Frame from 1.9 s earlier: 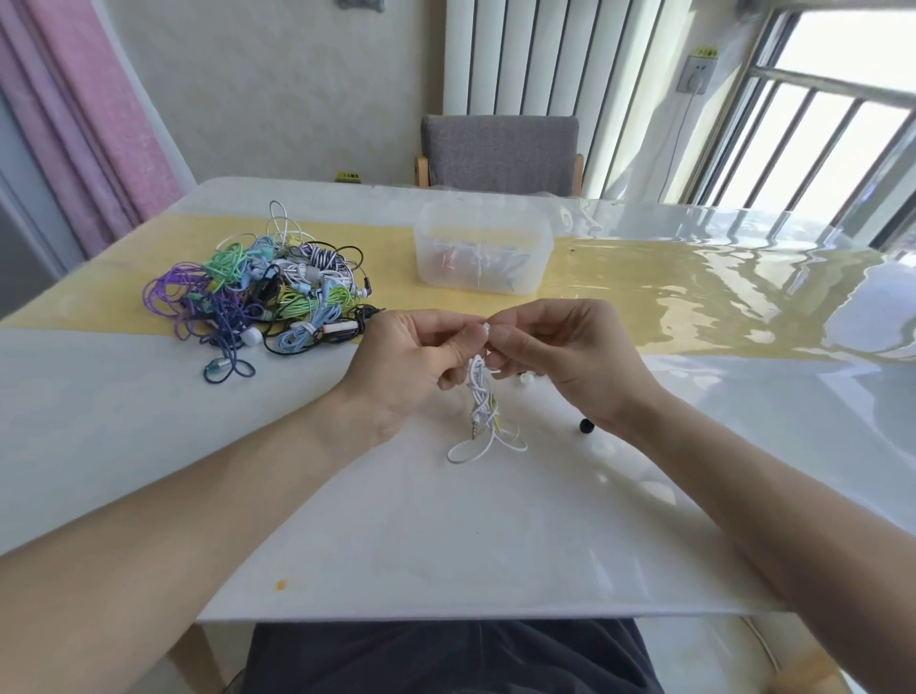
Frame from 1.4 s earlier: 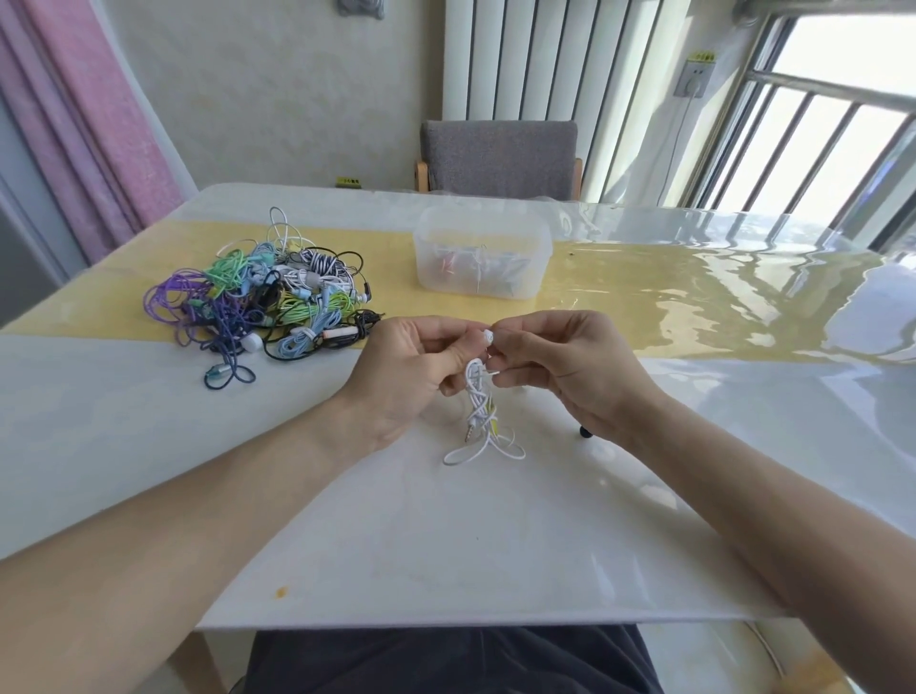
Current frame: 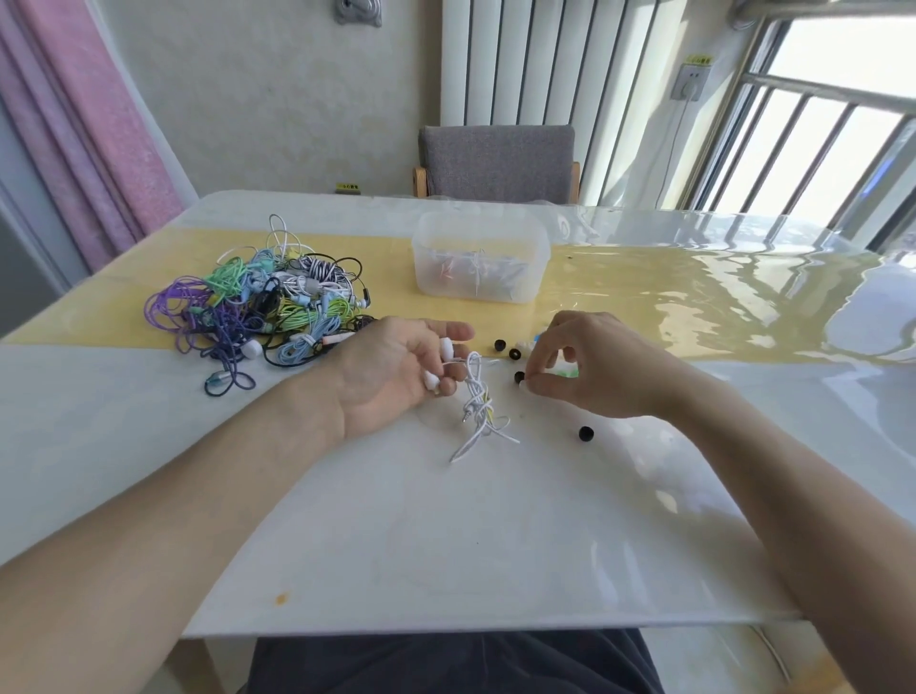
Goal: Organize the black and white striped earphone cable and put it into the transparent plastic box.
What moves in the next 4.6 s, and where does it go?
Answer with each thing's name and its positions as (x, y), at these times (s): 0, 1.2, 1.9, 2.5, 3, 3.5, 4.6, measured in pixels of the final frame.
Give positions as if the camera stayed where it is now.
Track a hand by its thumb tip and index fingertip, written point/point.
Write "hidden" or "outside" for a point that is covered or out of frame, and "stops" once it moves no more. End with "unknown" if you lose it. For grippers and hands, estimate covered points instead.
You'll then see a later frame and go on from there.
white silicone ear tip: (431, 382) hidden (460, 353) (467, 359) (471, 356) hidden hidden
left hand: (441, 375)/(476, 343) (488, 330)/(486, 351) (477, 331)/(492, 332) (478, 337)/(488, 335) (481, 335)/(484, 334) (488, 341)/(492, 331) (483, 347)/(493, 349)
right hand: (524, 383)/(526, 384) (506, 344)/(485, 351) (511, 327)/(496, 334) (505, 327)/(492, 333) (503, 326)/(492, 330) (494, 328)/(494, 328) (494, 342)/(501, 346)

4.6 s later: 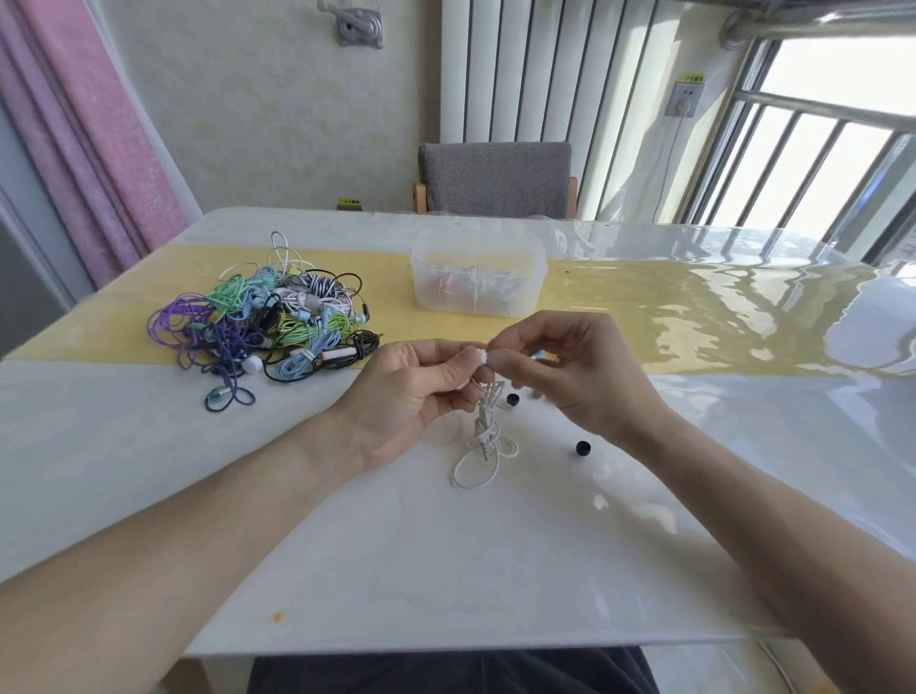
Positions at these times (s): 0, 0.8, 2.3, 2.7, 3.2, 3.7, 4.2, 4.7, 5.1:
white bundled earphones: (487, 424) (485, 422) (484, 427) (487, 428) (489, 422) (487, 422) (487, 393) (462, 329) (495, 235)
white silicone ear tip: (482, 356) (486, 356) (478, 369) (482, 360) (481, 354) (480, 346) (485, 329) hidden hidden
left hand: (479, 362)/(489, 364) (481, 361)/(483, 359) (474, 365)/(487, 393) (480, 356)/(489, 373) (468, 343)/(487, 356) (472, 344)/(483, 344) (462, 328)/(478, 316) (420, 303)/(425, 304) (314, 304)/(337, 281)
right hand: (490, 358)/(498, 362) (492, 360)/(489, 365) (489, 379)/(482, 371) (485, 372)/(489, 362) (489, 357)/(485, 358) (491, 345)/(486, 360) (482, 353)/(482, 309) (485, 278)/(471, 282) (502, 201)/(495, 207)

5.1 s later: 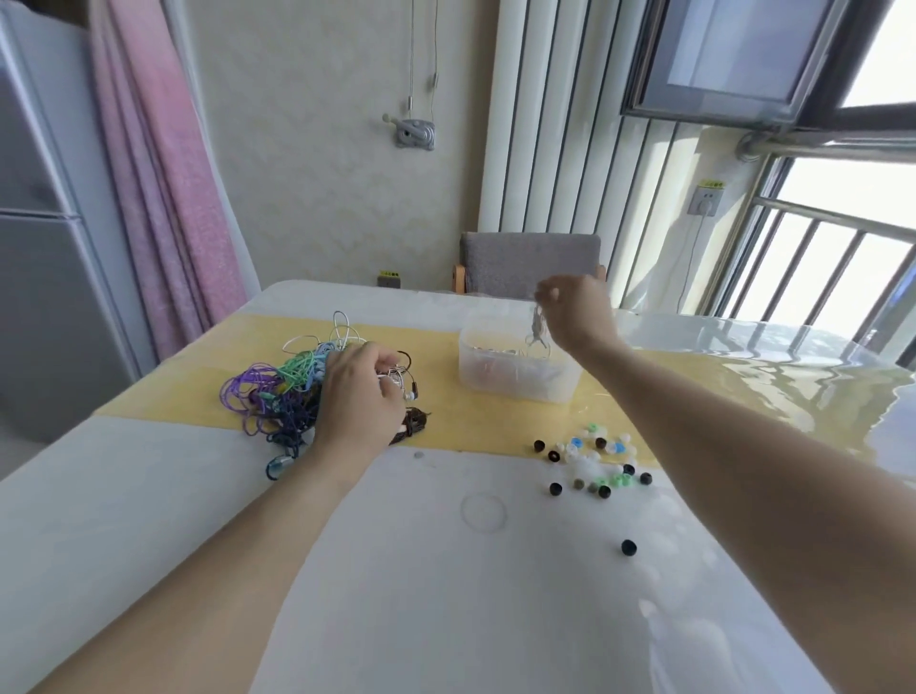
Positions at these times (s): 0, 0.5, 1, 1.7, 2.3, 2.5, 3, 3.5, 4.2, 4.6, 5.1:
white bundled earphones: (538, 326) (529, 337) (521, 347) stops
black earphones with pink remote: (411, 424) (411, 424) (400, 414) (541, 434) (524, 458) (505, 462) (509, 506) (502, 521) (463, 510) (467, 518) (477, 523)
black silicone ear tip: (554, 456) (554, 456) hidden hidden hidden hidden hidden hidden (554, 456) (549, 428) (531, 442)
left hand: (373, 383)/(395, 362) (372, 394)/(383, 372) (371, 364)/(382, 365) (490, 439)/(494, 433) (482, 415)/(499, 417) (484, 413)/(501, 409) (512, 444)/(528, 437) (518, 435)/(515, 446) (491, 414)/(512, 450) (501, 424)/(509, 439) (523, 439)/(519, 445)
right hand: (547, 297)/(539, 301) (486, 312)/(482, 325) (403, 419)/(404, 412) (548, 405)/(533, 428) (528, 452)/(517, 444) (510, 482)/(506, 463) (515, 456)/(519, 451) (510, 463)/(518, 464) (562, 449)/(552, 446) (559, 428)/(554, 430) (524, 454)/(534, 447)

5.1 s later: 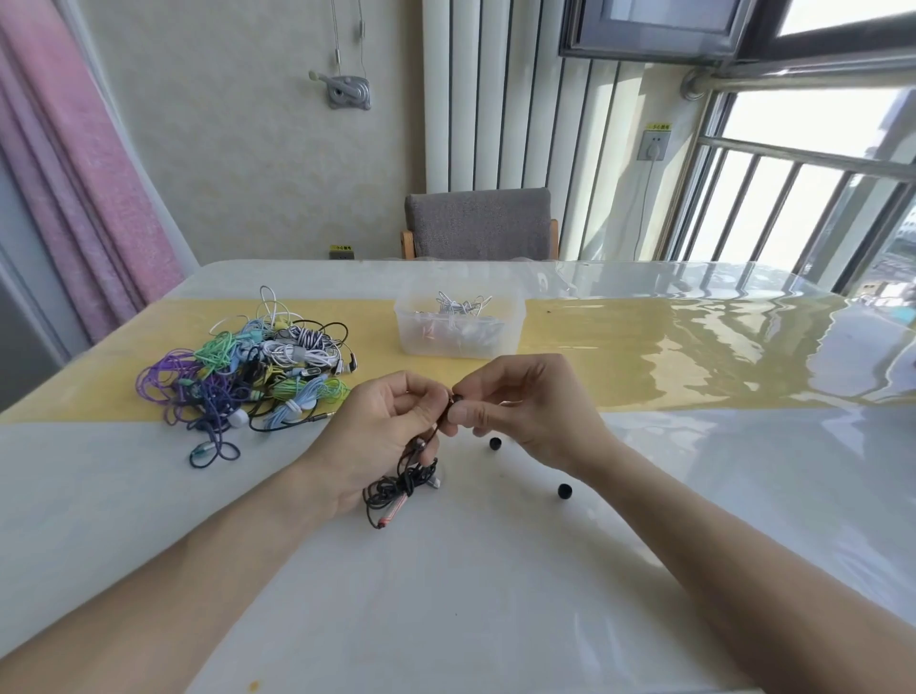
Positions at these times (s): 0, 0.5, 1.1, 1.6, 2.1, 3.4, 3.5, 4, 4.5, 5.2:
black earphones with pink remote: (399, 485) (400, 485) (403, 490) (404, 494) (402, 504) (410, 477) (413, 477) (410, 467) (409, 463) (418, 473)
black silicone ear tip: (457, 398) (454, 400) (450, 406) (454, 414) (458, 423) (454, 345) (437, 350) (369, 371) (403, 366) (463, 358)
left hand: (448, 396)/(449, 403) (444, 390)/(436, 405) (441, 394)/(436, 406) (446, 398)/(438, 413) (453, 409)/(439, 423) (431, 381)/(445, 382) (432, 386)/(450, 390) (403, 388)/(410, 394) (397, 396)/(405, 408) (435, 398)/(446, 391)
right hand: (451, 411)/(461, 403) (450, 413)/(455, 400) (460, 412)/(454, 408) (464, 422)/(458, 413) (464, 431)/(458, 420) (476, 393)/(468, 365) (466, 400)/(465, 385) (465, 383)/(455, 368) (373, 369)/(364, 368) (465, 367)/(469, 370)

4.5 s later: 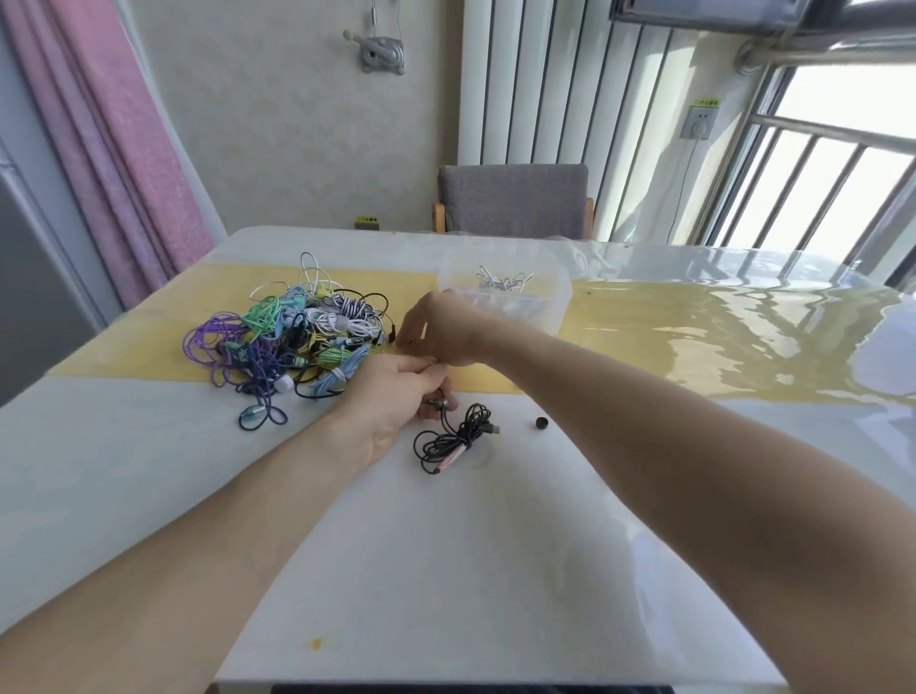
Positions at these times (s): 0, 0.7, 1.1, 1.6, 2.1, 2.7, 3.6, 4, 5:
black earphones with pink remote: (454, 438) (467, 449) (475, 456) (477, 454) (471, 449) (463, 441) (479, 436) stops
black silicone ear tip: (455, 340) (524, 335) (501, 365) (487, 368) (475, 369) (488, 371) stops
left hand: (443, 370)/(452, 383) (486, 374)/(497, 368) (492, 376)/(502, 374) (483, 382)/(492, 370) (470, 375)/(478, 370) (467, 374)/(481, 368) (474, 371)/(491, 369) stops
right hand: (415, 342)/(405, 341) (521, 345)/(523, 347) (503, 371)/(512, 362) (485, 379)/(494, 372) (481, 382)/(470, 389) (498, 375)/(495, 371) (510, 390)/(497, 375) (506, 392)/(492, 381) (501, 386)/(498, 371)

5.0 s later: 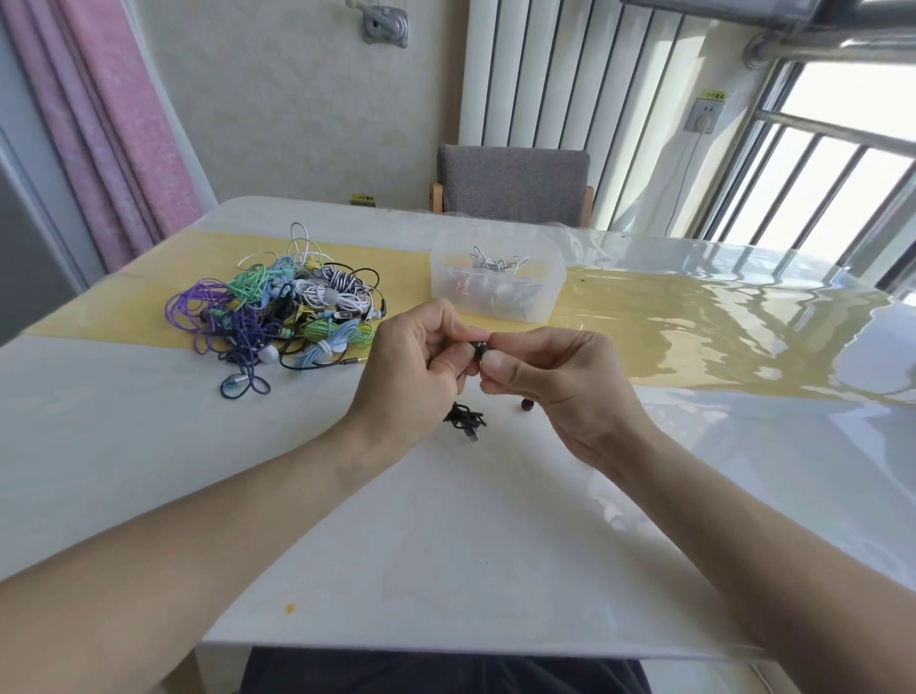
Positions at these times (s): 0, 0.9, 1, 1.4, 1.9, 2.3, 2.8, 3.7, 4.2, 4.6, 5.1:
black earphones with pink remote: (462, 418) (461, 429) (460, 423) (455, 440) (459, 420) (459, 421) (453, 407) (454, 406) (494, 419) (470, 413) (459, 414)
black silicone ear tip: (481, 349) (488, 342) (490, 339) (487, 337) (483, 334) (477, 335) (453, 322) hidden hidden hidden hidden
black silicone ear tip: (527, 403) (527, 403) (527, 403) (527, 403) (527, 403) (527, 403) (527, 403) (527, 403) (527, 403) (526, 404) (525, 369)
left hand: (459, 347)/(477, 348) (467, 343)/(478, 342) (468, 342)/(478, 340) (464, 352)/(480, 352) (462, 336)/(471, 332) (463, 339)/(470, 336) (437, 308)/(470, 328) (468, 349)/(466, 332) (495, 372)/(497, 357) (486, 364)/(489, 357) (481, 369)/(491, 363)
right hand: (488, 363)/(486, 348) (496, 349)/(490, 347) (497, 347)/(498, 341) (492, 351)/(482, 345) (486, 344)/(485, 327) (491, 341)/(482, 339) (446, 392)/(457, 364) (486, 364)/(486, 365) (499, 362)/(502, 365) (528, 407)/(523, 396) (533, 373)/(528, 369)

